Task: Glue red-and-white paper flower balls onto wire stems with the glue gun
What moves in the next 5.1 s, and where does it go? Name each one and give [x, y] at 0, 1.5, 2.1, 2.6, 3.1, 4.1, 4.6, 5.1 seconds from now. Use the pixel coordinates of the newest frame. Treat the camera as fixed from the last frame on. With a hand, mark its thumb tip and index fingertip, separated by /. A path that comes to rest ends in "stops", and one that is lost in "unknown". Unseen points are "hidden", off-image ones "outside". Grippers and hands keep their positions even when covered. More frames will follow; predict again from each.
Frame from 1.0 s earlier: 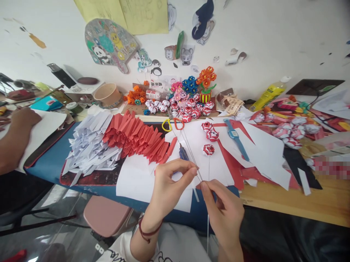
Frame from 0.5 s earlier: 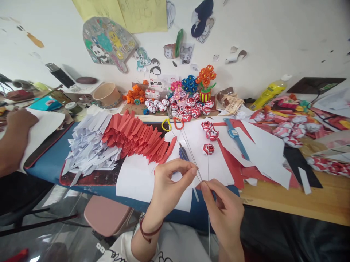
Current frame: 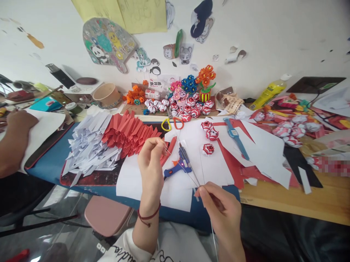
bunch of thin wire stems: [199, 186] [192, 165] [240, 156] [233, 159] [217, 165] [198, 139] stops
left hand: [160, 142]/[163, 148] [197, 159]/[197, 172] [236, 158]/[229, 163] [231, 164]/[224, 169] [218, 157]/[214, 163] unknown
right hand: [201, 187]/[197, 200] [200, 182]/[194, 175] [220, 165]/[218, 165] [219, 167]/[216, 167] [216, 167]/[212, 170] [204, 154]/[206, 156] [201, 149]/[205, 140] [222, 145]/[214, 141]

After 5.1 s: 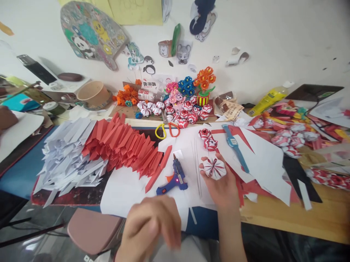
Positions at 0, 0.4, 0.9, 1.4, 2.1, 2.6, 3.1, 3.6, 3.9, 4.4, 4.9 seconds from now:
red-and-white paper flower ball: [214, 167] [206, 171] [209, 180] [208, 185] [207, 181] [205, 171] [205, 170] [205, 171] [203, 171] [202, 174] [199, 179]
single thin wire stem: hidden [177, 186] [146, 210] [157, 214] [177, 222] [177, 205] [179, 203] [184, 203] [195, 207] [194, 209] [183, 217]
left hand: [156, 227]/[176, 246] [172, 185]/[175, 182] [160, 202]/[170, 200] unknown
right hand: [224, 162]/[214, 156] [216, 170]/[205, 162] [219, 182]/[206, 172] [218, 189]/[206, 178] [219, 185]/[207, 172] [216, 168]/[205, 163] [217, 166]/[205, 164] [214, 166]/[204, 164] [212, 168]/[203, 166] [213, 170]/[201, 169] [211, 174]/[196, 174]

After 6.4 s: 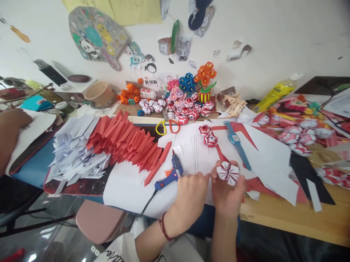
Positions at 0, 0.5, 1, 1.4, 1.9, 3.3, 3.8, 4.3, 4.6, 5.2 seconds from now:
blue hot glue gun: [174, 172] [174, 172] [174, 172] [175, 172] [162, 174] [163, 191] [163, 190] [164, 190] [161, 190] [161, 194]
red-and-white paper flower ball: [228, 172] [212, 170] [191, 161] [190, 161] [192, 160] [189, 163] stops
single thin wire stem: [197, 166] [200, 159] stops
right hand: [241, 172]/[230, 164] [221, 167]/[212, 161] [189, 157]/[188, 156] [190, 157]/[187, 157] [192, 155]/[189, 155] [195, 169]/[191, 156] [195, 171]/[191, 156] [194, 171]/[190, 157] [195, 171]/[191, 157] [196, 172]/[195, 158]

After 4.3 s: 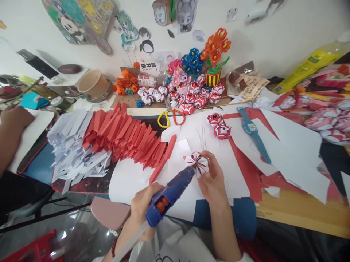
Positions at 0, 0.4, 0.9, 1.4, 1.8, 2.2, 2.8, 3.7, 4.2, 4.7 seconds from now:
blue hot glue gun: [170, 194] [168, 193] [168, 197] [172, 201] [176, 207] [176, 207] [177, 209] [184, 208] [187, 175] [183, 168]
red-and-white paper flower ball: [197, 163] [198, 164] [199, 163] [200, 163] [200, 163] [201, 163] [201, 163] [204, 163] [238, 171] [268, 180]
left hand: [159, 197]/[165, 193] [157, 196]/[164, 194] [152, 199]/[164, 190] [159, 206]/[172, 191] [161, 209]/[174, 192] [161, 210]/[174, 192] [162, 213]/[174, 193] [168, 224]/[176, 189] [178, 185]/[177, 169] [170, 180]/[175, 164]
right hand: [206, 173]/[200, 154] [208, 173]/[201, 154] [209, 174]/[205, 155] [210, 172]/[206, 154] [208, 175]/[207, 154] [208, 174]/[208, 154] [209, 174]/[209, 154] [211, 175]/[212, 155] [249, 184]/[247, 162] [281, 197]/[278, 174]

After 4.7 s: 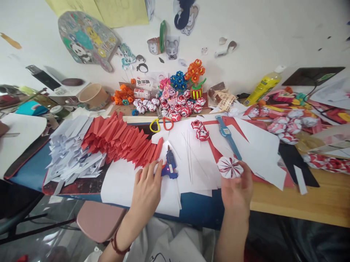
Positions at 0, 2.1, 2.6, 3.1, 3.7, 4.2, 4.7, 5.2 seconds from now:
red-and-white paper flower ball: [230, 167] [202, 165] [200, 165] [199, 165] [199, 169] [202, 171] [204, 174] [207, 177]
single thin wire stem: [196, 157] hidden [153, 174] [165, 160] [173, 151] [210, 131] [225, 130] [232, 137]
right hand: [236, 176]/[238, 163] [206, 172]/[209, 160] [203, 172]/[208, 159] [202, 174]/[206, 160] [204, 175]/[200, 160] [190, 177]/[200, 160] [191, 180]/[199, 162] [195, 182]/[203, 164]

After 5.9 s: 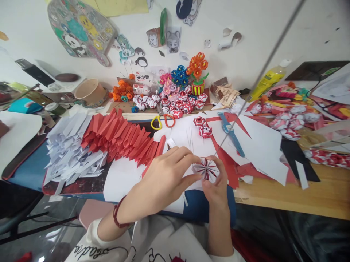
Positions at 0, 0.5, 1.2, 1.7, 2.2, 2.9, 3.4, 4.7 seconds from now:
red-and-white paper flower ball: [206, 169] [202, 166] [194, 157] [187, 135] [186, 135] [187, 138] stops
single thin wire stem: [256, 84] [264, 97] [235, 99] [220, 86] [218, 98] [228, 90] [231, 86] [231, 85]
left hand: [201, 174]/[201, 164] [195, 166]/[196, 164] [189, 157]/[188, 155] [182, 136]/[182, 135] [182, 135]/[183, 136] [184, 137]/[185, 137] stops
right hand: [201, 178]/[207, 158] [198, 174]/[199, 155] [199, 159]/[199, 153] [190, 137]/[190, 130] [189, 138]/[188, 132] [191, 139]/[190, 134] [191, 140]/[190, 134] [192, 142]/[191, 137]

